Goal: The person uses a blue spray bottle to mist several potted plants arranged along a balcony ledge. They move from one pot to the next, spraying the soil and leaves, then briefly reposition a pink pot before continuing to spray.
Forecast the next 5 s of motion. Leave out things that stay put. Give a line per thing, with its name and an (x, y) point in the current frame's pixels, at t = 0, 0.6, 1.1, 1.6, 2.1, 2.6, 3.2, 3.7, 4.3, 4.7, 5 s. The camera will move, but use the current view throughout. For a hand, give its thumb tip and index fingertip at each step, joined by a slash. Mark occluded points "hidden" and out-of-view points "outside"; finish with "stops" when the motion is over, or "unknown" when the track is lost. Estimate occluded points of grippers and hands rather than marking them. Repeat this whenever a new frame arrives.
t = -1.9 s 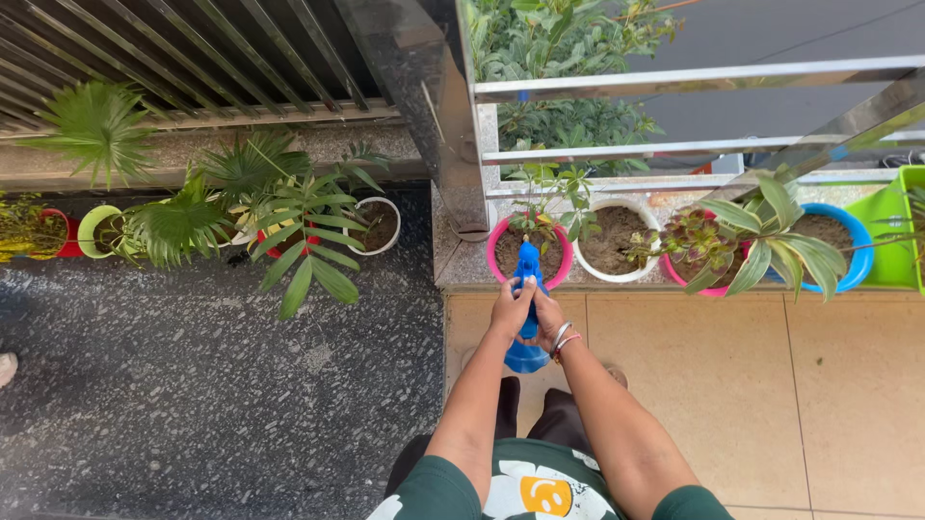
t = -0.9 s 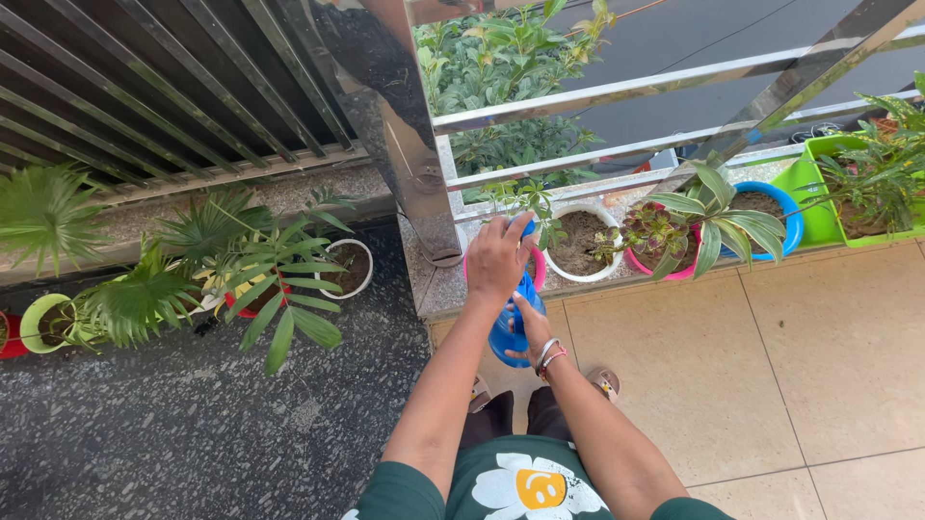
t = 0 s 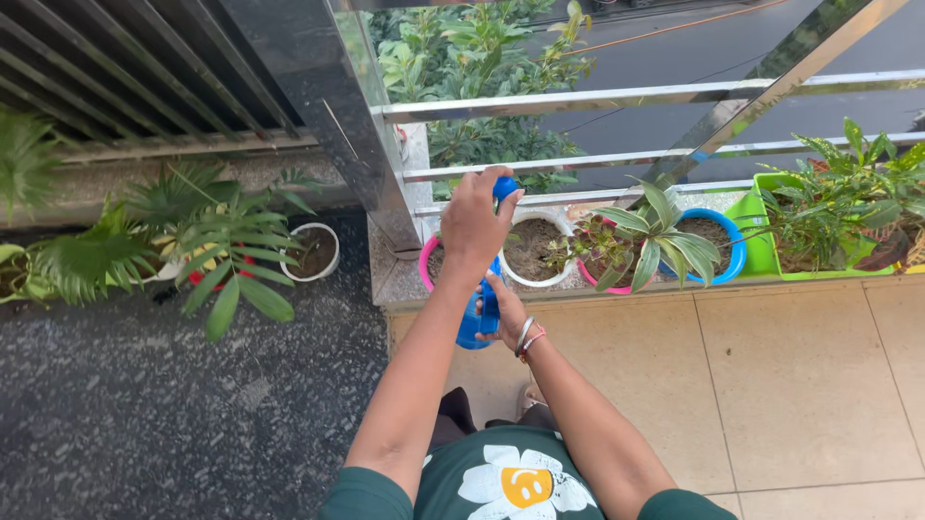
blue pump spray bottle: (483, 303) (516, 306) (476, 307) (453, 302) (443, 317) (450, 330) (461, 335) (462, 331) (471, 338) stops
left hand: (518, 198)/(504, 178) (528, 213)/(510, 193) (481, 270)/(465, 251) (456, 256)/(440, 232) (456, 295)/(438, 294) (467, 302)/(452, 311) (463, 301)/(453, 312) (463, 301)/(455, 312) (464, 305)/(459, 315) (471, 303)/(461, 312) (475, 305)/(464, 312)
right hand: (487, 273)/(477, 291) (516, 287)/(505, 300) (480, 294)/(465, 303) (455, 290)/(438, 298) (457, 289)/(439, 302) (470, 301)/(449, 318) (459, 300)/(449, 317) (465, 297)/(450, 315) (460, 302)/(452, 324) (469, 300)/(456, 320) (469, 301)/(459, 321)

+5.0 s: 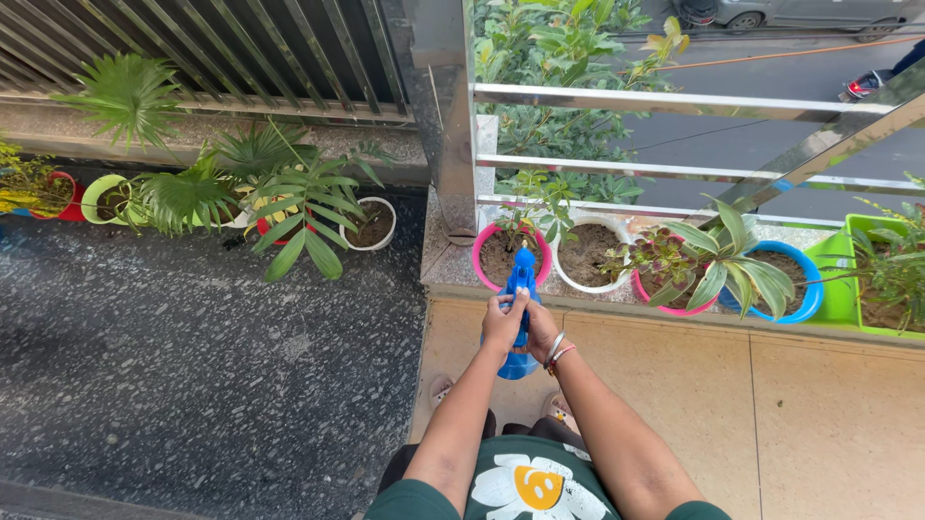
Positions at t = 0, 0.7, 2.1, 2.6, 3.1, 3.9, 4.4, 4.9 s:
blue pump spray bottle: (519, 318) (527, 308) (530, 315) (519, 302) (496, 303) (484, 295) (495, 290) (518, 296)
left hand: (526, 292)/(513, 298) (533, 276)/(523, 256) (553, 244)/(543, 236) (527, 285)/(508, 281) (519, 295)/(492, 276) (513, 287)/(487, 267) (524, 278)/(493, 263) (538, 275)/(504, 269)
right hand: (521, 287)/(506, 305) (532, 293)/(516, 298) (525, 302)/(520, 313) (531, 288)/(513, 296) (508, 286)/(493, 298) (508, 278)/(485, 288) (511, 272)/(491, 280) (522, 275)/(509, 288)

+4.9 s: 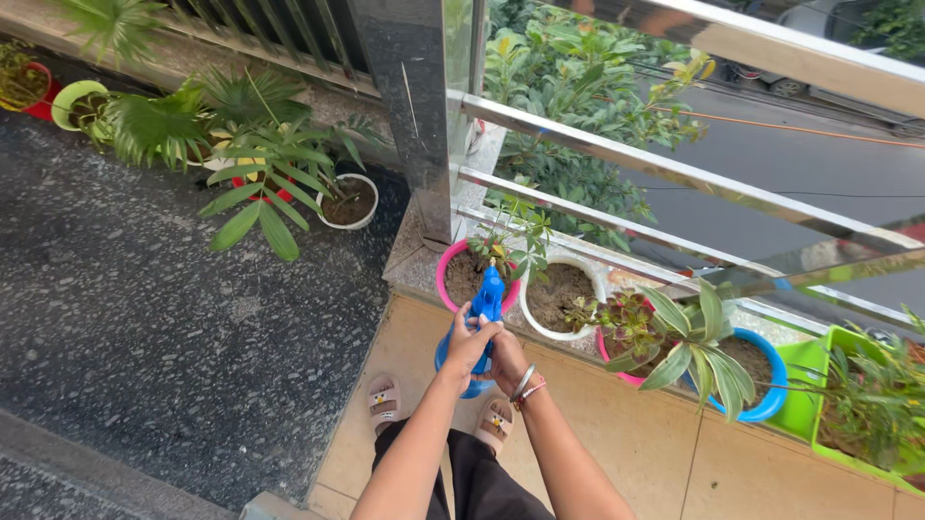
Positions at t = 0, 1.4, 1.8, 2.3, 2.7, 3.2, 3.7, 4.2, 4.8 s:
blue pump spray bottle: (476, 335) (482, 335) (482, 340) (494, 341) (497, 338) (470, 338) (451, 333) stops
left hand: (501, 320)/(470, 299) (505, 323)/(476, 299) (505, 318)/(479, 299) (512, 315)/(485, 299) (516, 316)/(485, 296) (486, 314)/(467, 294) (476, 314)/(460, 295) stops
right hand: (484, 315)/(469, 322) (498, 312)/(475, 321) (494, 311)/(475, 322) (495, 312)/(481, 322) (498, 314)/(484, 319) (477, 304)/(459, 317) (474, 302)/(451, 312) (466, 308)/(445, 312) (473, 310)/(452, 315)

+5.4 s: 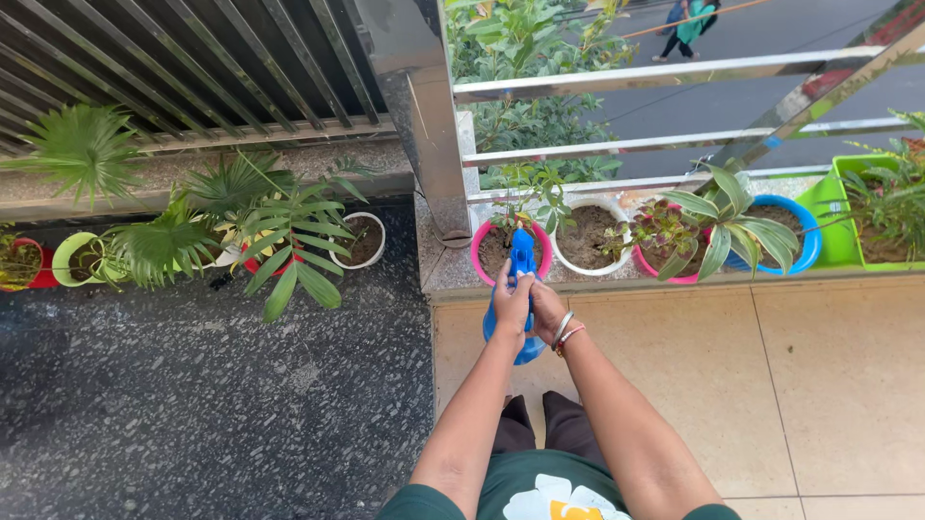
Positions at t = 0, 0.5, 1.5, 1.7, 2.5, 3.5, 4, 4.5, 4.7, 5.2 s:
blue pump spray bottle: (517, 302) (522, 298) (646, 311) (660, 308) (710, 289) (705, 286) (688, 295) (671, 291) (667, 282) (662, 273)
left hand: (532, 276)/(512, 263) (536, 274)/(519, 265) (671, 277)/(634, 271) (683, 275)/(643, 269) (743, 259)/(701, 252) (758, 255)/(701, 250) (723, 259)/(671, 257) (696, 261)/(646, 256) (695, 257)/(633, 252) (680, 251)/(643, 245)
right hand: (523, 274)/(506, 283) (534, 268)/(516, 282) (673, 272)/(638, 286) (685, 269)/(650, 284) (740, 252)/(703, 260) (737, 250)/(698, 259) (709, 256)/(678, 268) (682, 258)/(658, 267) (688, 250)/(658, 262) (673, 246)/(649, 255)

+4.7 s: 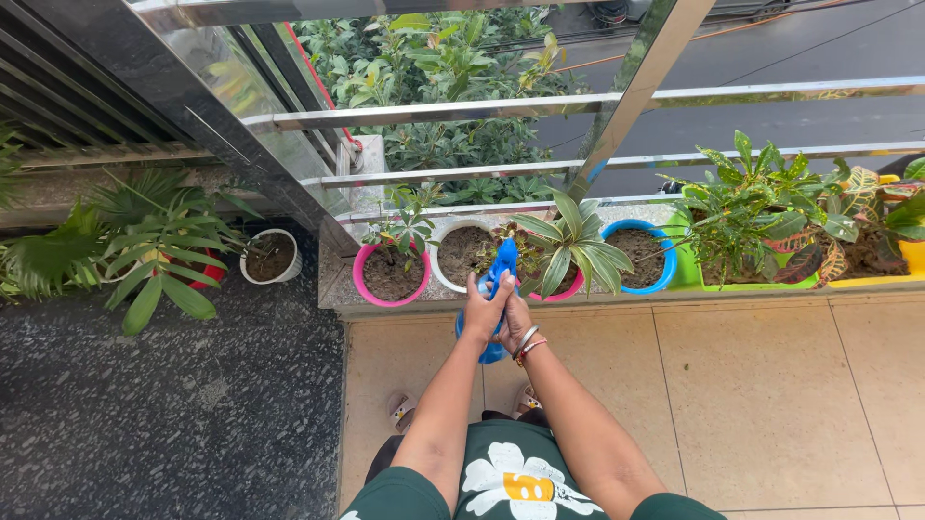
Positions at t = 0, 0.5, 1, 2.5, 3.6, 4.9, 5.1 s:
blue pump spray bottle: (493, 305) (480, 297) (437, 300) (352, 291) (368, 306) (373, 321) (372, 322)
left hand: (510, 283)/(472, 276) (491, 277)/(475, 270) (449, 271)/(423, 247) (352, 257)/(339, 237) (365, 262)/(358, 253) (382, 295)/(372, 298) (387, 298)/(372, 297)
right hand: (508, 276)/(488, 286) (482, 272)/(470, 280) (433, 289)/(430, 293) (357, 288)/(358, 291) (368, 294)/(360, 305) (388, 297)/(373, 312) (378, 301)/(370, 309)

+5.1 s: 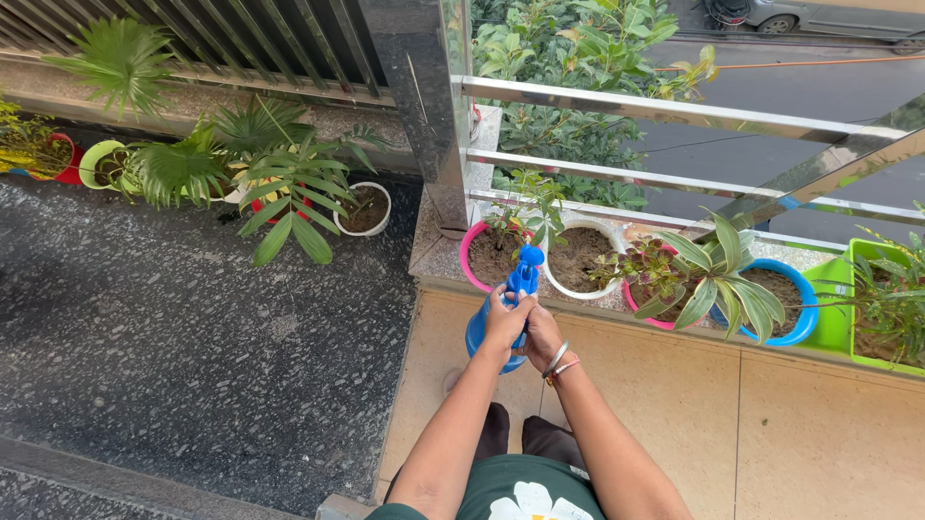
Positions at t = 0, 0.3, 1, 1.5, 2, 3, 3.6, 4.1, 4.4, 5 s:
blue pump spray bottle: (509, 313) (511, 321) (523, 316) (533, 308) (539, 311) (577, 322) (621, 327) (658, 334) (682, 336) (698, 342)
left hand: (537, 294)/(506, 285) (546, 298)/(522, 310) (545, 293)/(526, 298) (551, 295)/(529, 299) (554, 298)/(532, 299) (597, 301)/(575, 301) (641, 308)/(616, 310) (686, 312)/(652, 314) (711, 313)/(673, 313) (718, 325)/(686, 325)
right hand: (524, 294)/(506, 298) (540, 293)/(513, 304) (541, 290)/(517, 299) (542, 292)/(524, 300) (544, 294)/(526, 298) (595, 302)/(571, 304) (637, 308)/(615, 310) (690, 313)/(662, 318) (711, 314)/(682, 318) (718, 326)/(688, 322)

